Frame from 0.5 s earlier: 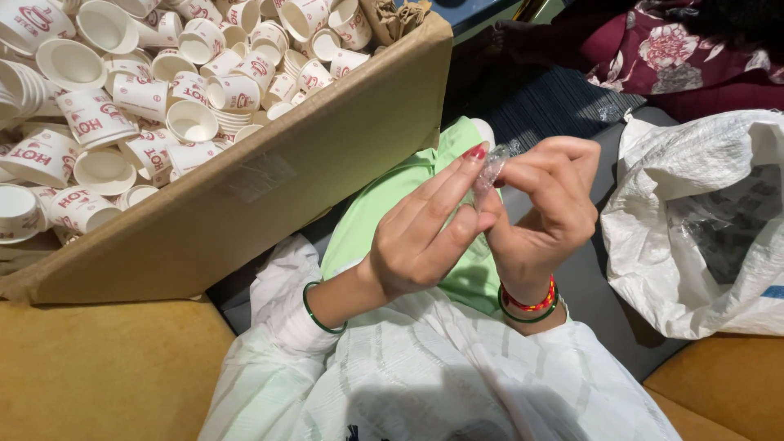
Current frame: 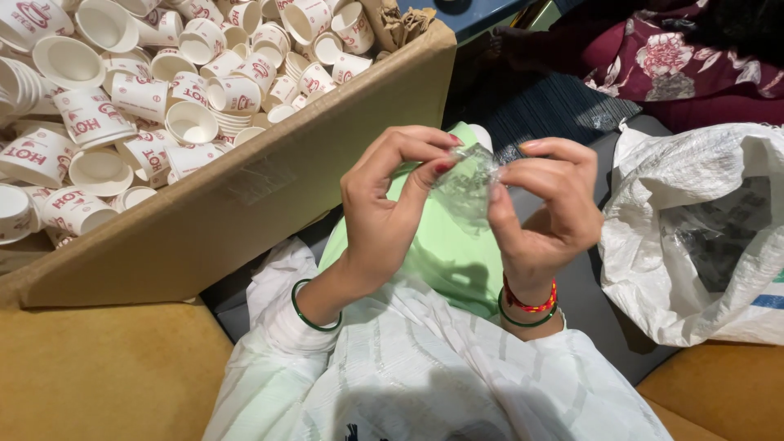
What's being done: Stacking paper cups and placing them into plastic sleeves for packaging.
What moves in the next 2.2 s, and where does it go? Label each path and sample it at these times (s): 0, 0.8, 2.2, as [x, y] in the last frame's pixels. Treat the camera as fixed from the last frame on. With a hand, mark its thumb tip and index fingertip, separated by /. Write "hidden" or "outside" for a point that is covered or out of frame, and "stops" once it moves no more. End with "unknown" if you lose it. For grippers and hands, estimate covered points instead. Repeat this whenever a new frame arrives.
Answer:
clear plastic sleeve: [472, 181] [539, 164] [488, 256]
left hand: [450, 162]/[448, 166] [431, 162]/[433, 129] [439, 157]/[462, 132]
right hand: [486, 185]/[500, 176] [606, 159]/[591, 164] [466, 174]/[451, 143]

